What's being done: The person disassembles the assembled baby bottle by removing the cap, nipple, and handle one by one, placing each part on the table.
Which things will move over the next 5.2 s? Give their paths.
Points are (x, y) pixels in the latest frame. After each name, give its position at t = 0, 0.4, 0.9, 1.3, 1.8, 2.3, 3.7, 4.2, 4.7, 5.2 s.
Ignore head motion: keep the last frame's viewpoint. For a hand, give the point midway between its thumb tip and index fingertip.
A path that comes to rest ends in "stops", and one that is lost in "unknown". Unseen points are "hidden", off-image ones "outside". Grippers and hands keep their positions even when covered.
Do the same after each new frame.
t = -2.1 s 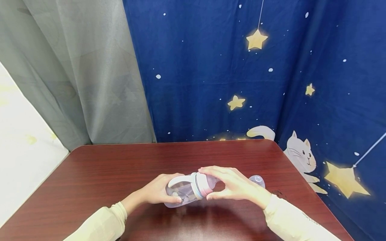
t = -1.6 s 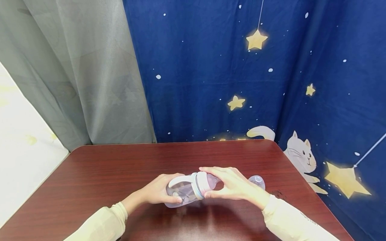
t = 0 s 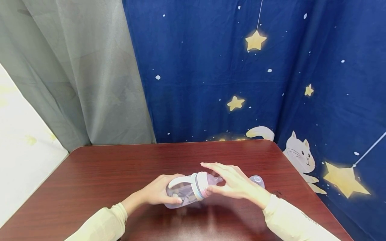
pink nipple collar with straw: (206, 183) (205, 182) (204, 182) (204, 182) (204, 182) (205, 182) (213, 167) (218, 158) (220, 150) (223, 145)
right hand: (201, 178) (199, 179) (197, 181) (197, 183) (198, 184) (199, 185) (208, 170) (213, 161) (215, 153) (218, 147)

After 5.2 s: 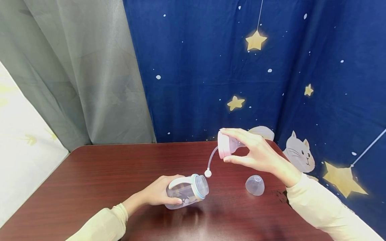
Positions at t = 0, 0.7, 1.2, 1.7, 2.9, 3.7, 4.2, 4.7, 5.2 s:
pink nipple collar with straw: (226, 145) (235, 136) (244, 134) (250, 136) (254, 152) (252, 165) (249, 174) (249, 184) (252, 193)
right hand: (221, 147) (230, 137) (238, 135) (244, 139) (249, 154) (247, 166) (244, 176) (243, 186) (246, 195)

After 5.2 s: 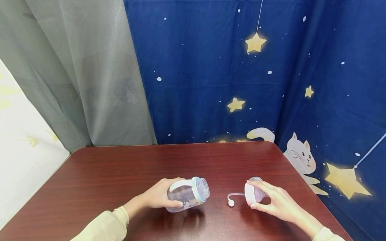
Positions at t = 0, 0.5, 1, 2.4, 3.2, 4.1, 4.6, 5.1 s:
pink nipple collar with straw: (252, 194) (252, 202) (250, 204) (248, 209) stops
right hand: (246, 196) (247, 203) (245, 206) (242, 211) (242, 210) (240, 204) (235, 193) (228, 188)

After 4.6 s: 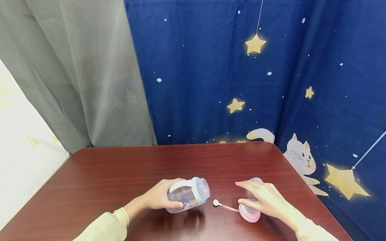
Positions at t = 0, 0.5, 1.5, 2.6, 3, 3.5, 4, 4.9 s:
right hand: (235, 194) (228, 189) (213, 197) (203, 201) stops

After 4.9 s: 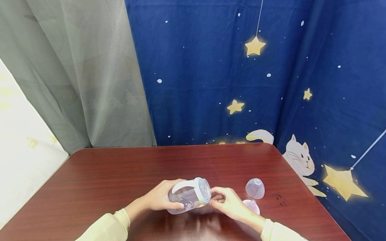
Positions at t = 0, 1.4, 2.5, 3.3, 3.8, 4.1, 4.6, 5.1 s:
white bottle handle ring: (197, 187) (210, 181) (217, 169) (217, 160) (217, 153) (216, 150) (216, 147) (215, 147)
right hand: (203, 201) (215, 193) (223, 184) (223, 176) (221, 170) (219, 167) (219, 164) (218, 163)

